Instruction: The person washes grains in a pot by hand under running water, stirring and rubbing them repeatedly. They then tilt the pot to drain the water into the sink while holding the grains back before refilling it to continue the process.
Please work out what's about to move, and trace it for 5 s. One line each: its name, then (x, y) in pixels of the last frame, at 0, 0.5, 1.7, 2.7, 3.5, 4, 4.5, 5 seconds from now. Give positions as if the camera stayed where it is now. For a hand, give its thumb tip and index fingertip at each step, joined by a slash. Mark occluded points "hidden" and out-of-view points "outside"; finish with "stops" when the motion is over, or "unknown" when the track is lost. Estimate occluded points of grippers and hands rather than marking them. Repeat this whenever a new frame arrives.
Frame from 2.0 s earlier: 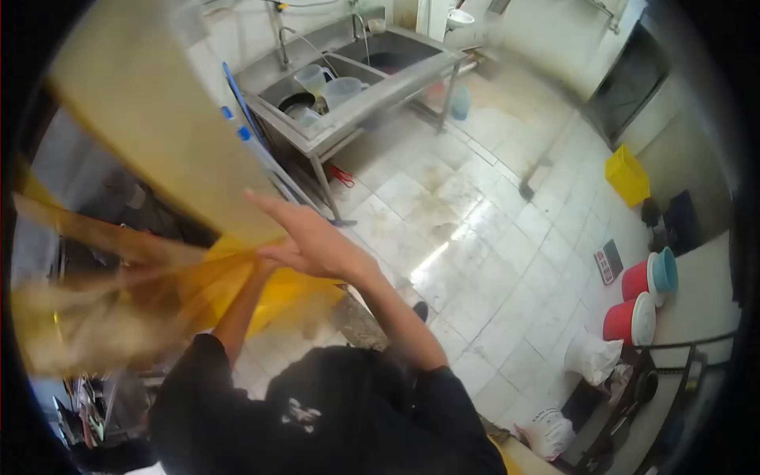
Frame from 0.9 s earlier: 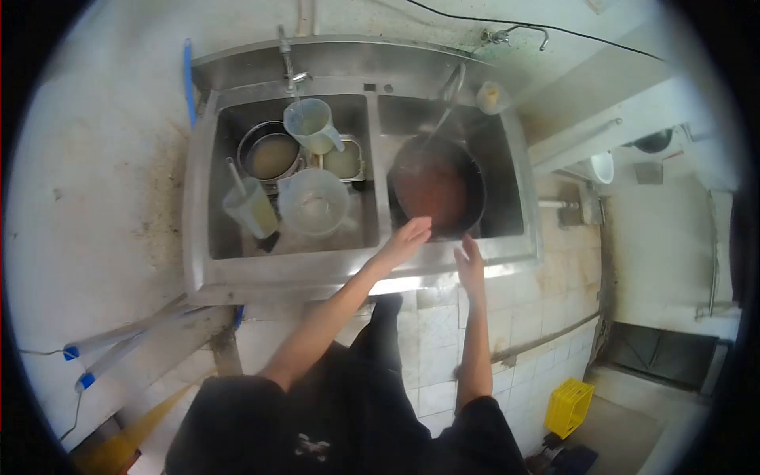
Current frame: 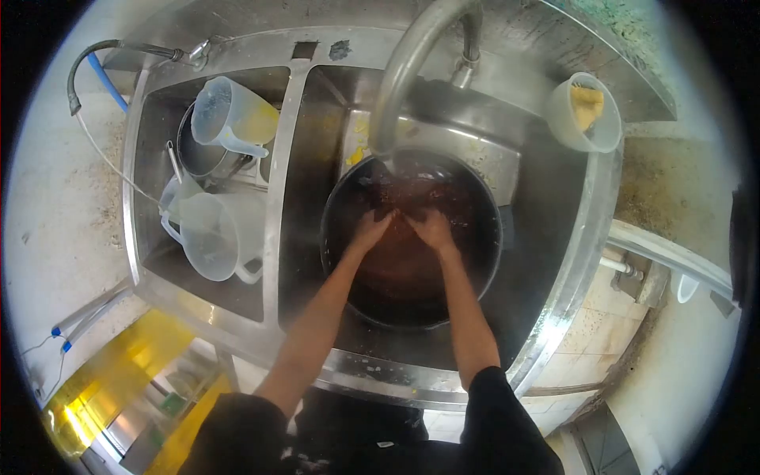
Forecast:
left hand: (396, 212)/(387, 210) (383, 193)/(364, 194) (385, 232)/(365, 214) (377, 251)/(385, 261) (379, 241)/(378, 251) (368, 210)/(347, 215) (403, 234)/(391, 224) (373, 186)/(377, 189)
right hand: (411, 218)/(424, 206) (437, 191)/(447, 181) (432, 247)/(453, 228) (422, 267)/(429, 259) (418, 263)/(435, 249) (437, 223)/(466, 209) (424, 244)/(426, 226) (428, 192)/(443, 179)

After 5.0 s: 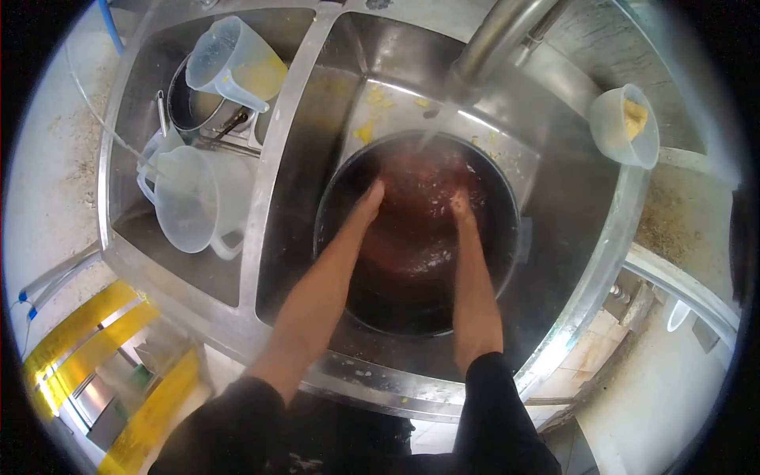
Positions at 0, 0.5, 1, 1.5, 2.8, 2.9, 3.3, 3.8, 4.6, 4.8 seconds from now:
left hand: (379, 165)/(380, 170) (392, 249)/(390, 237) (387, 214)/(374, 198) (383, 200)/(397, 213) (392, 194)/(369, 199) (400, 188)/(371, 186) (400, 203)/(403, 178) (378, 218)/(374, 203) (390, 211)/(370, 204) (383, 224)/(374, 229)
right hand: (440, 180)/(456, 169) (430, 256)/(426, 229) (444, 231)/(461, 211) (444, 223)/(435, 223) (429, 210)/(445, 200) (425, 202)/(440, 188) (434, 206)/(437, 201) (447, 230)/(454, 220) (439, 236)/(458, 217) (426, 249)/(445, 235)

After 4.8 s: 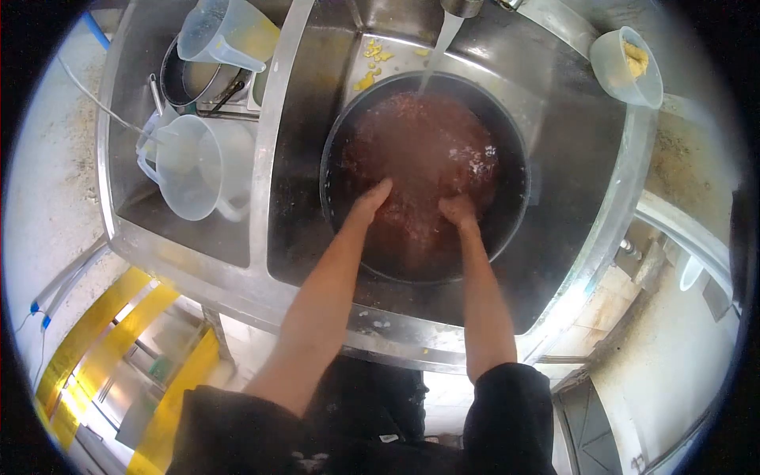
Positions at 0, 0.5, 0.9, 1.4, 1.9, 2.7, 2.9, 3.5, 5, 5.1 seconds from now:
reddish-brown grains: (419, 173) (422, 169) (420, 171) (419, 171) (418, 168) (421, 172) (418, 173) (420, 170) (422, 156) (422, 156)
left hand: (391, 174)/(383, 181) (374, 151)/(395, 157) (426, 151)/(423, 123) (392, 163)/(386, 124) (384, 161)/(388, 178) (408, 162)/(410, 143) (403, 197)/(400, 175) (400, 192)/(398, 189) (492, 95)/(462, 94) (494, 100)/(463, 95)
right hand: (437, 198)/(455, 183) (450, 142)/(465, 144) (428, 188)/(428, 177) (453, 203)/(450, 188) (438, 173)/(432, 177) (450, 178)/(456, 170) (440, 210)/(448, 200) (444, 186)/(444, 178) (465, 134)/(468, 103) (467, 132)/(470, 101)

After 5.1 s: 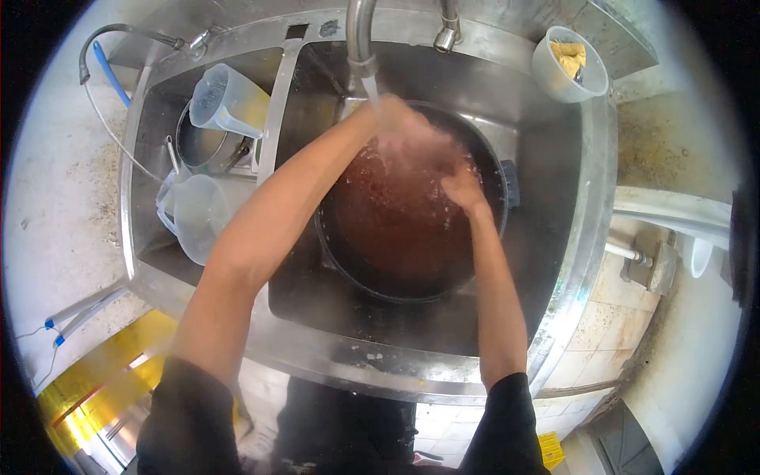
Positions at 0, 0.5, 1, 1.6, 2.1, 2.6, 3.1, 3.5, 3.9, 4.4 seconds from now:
large black pot: (412, 202) (412, 202) (412, 202) (412, 202) (412, 202) (402, 195) (409, 214) (423, 220) (421, 210) (421, 201)
reddish-brown grains: (406, 204) (406, 204) (406, 204) (406, 204) (406, 204) (408, 201) (413, 219) (431, 230) (436, 229) (432, 218)
metal faucet handle: (445, 39) (445, 39) (445, 39) (425, 29) (450, 42) (443, 37) stops
left hand: (451, 138)/(431, 140) (408, 156)/(403, 159) (426, 107)/(410, 127) (434, 34)/(425, 33) (452, 50)/(444, 46) (332, 193)/(312, 174) (331, 208)/(319, 172) (343, 202)/(337, 168) (345, 192)/(341, 161) (345, 180)/(343, 155)
right hand: (441, 174)/(440, 145) (436, 178)/(437, 157) (393, 151)/(398, 135) (405, 115)/(394, 112) (418, 143)/(426, 134) (492, 172)/(505, 152) (502, 196)/(516, 188) (518, 192)/(532, 178) (517, 176)/(532, 170) (513, 161)/(527, 152)

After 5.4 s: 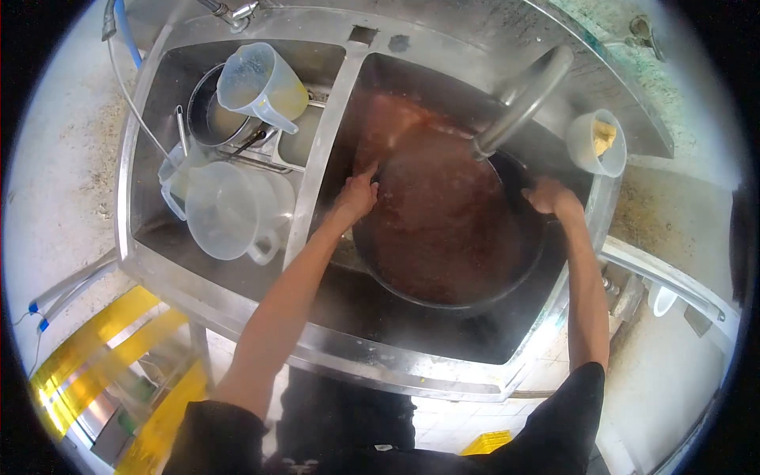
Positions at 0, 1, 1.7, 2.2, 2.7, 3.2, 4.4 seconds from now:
large black pot: (449, 220) (449, 221) (448, 220) (445, 218) (446, 217) (444, 214) (446, 237)
reddish-brown grains: (442, 228) (444, 228) (442, 224) (443, 218) (443, 217) (440, 205) (441, 222)
left hand: (376, 185)/(377, 162) (375, 181)/(373, 160) (375, 179)/(374, 161) (375, 175)/(373, 159) (374, 176)/(372, 158) (372, 173)/(373, 155) (383, 208)/(379, 182)
right hand: (525, 191)/(537, 189) (523, 187)/(539, 191) (520, 180)/(536, 184) (518, 172)/(531, 176) (516, 169)/(530, 173) (515, 163)/(527, 165) (521, 220)/(526, 225)

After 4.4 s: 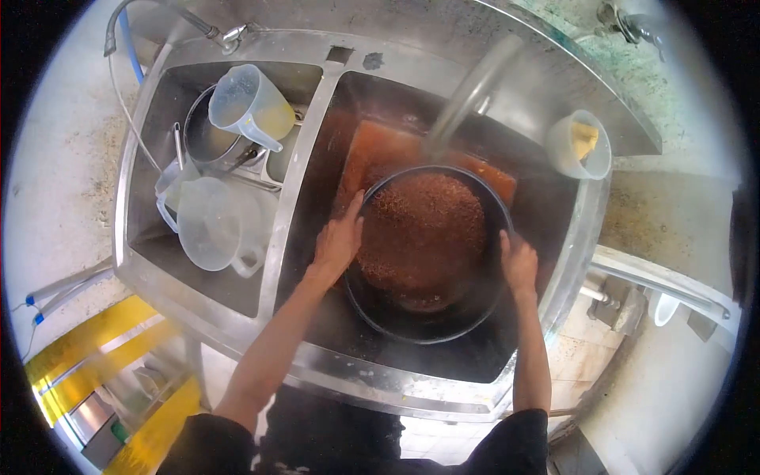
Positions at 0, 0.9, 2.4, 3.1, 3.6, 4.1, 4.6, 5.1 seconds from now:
large black pot: (427, 253) (398, 252) (393, 249) stops
reddish-brown grains: (422, 237) (398, 240) (416, 225) (428, 231) (430, 230) (427, 240) (423, 237) (417, 237)
left hand: (362, 223)/(358, 199) (442, 100)/(437, 118) (372, 174)/(370, 167) (373, 179)/(368, 174) (375, 178)/(370, 176) (371, 178)/(367, 173) (372, 181)/(366, 177) (372, 183)/(364, 181)
right hand: (505, 233)/(512, 238) (474, 261)/(485, 263) (365, 231)/(370, 213) (375, 231)/(380, 208) (398, 215)/(408, 202) (388, 226)/(396, 216) (372, 225)/(380, 219) (344, 228)/(350, 218)

